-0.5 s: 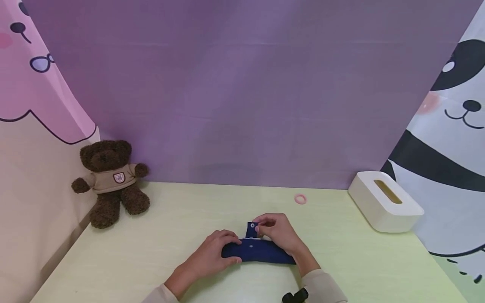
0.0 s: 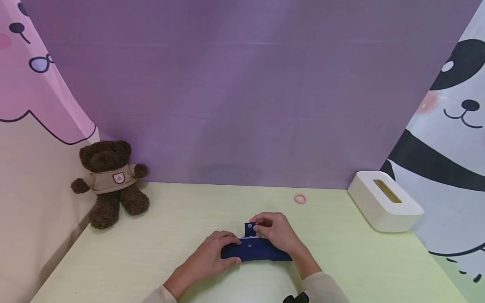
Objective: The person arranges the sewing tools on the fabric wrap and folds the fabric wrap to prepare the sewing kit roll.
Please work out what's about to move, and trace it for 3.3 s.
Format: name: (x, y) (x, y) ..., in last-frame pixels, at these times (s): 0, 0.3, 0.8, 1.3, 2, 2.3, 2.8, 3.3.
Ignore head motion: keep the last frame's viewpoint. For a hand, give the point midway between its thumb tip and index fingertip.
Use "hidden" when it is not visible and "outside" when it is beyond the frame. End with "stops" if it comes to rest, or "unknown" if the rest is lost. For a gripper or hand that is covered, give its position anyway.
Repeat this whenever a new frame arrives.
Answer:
right hand: (261, 223) (260, 225) (262, 232) (261, 235) (258, 237) (257, 239) stops

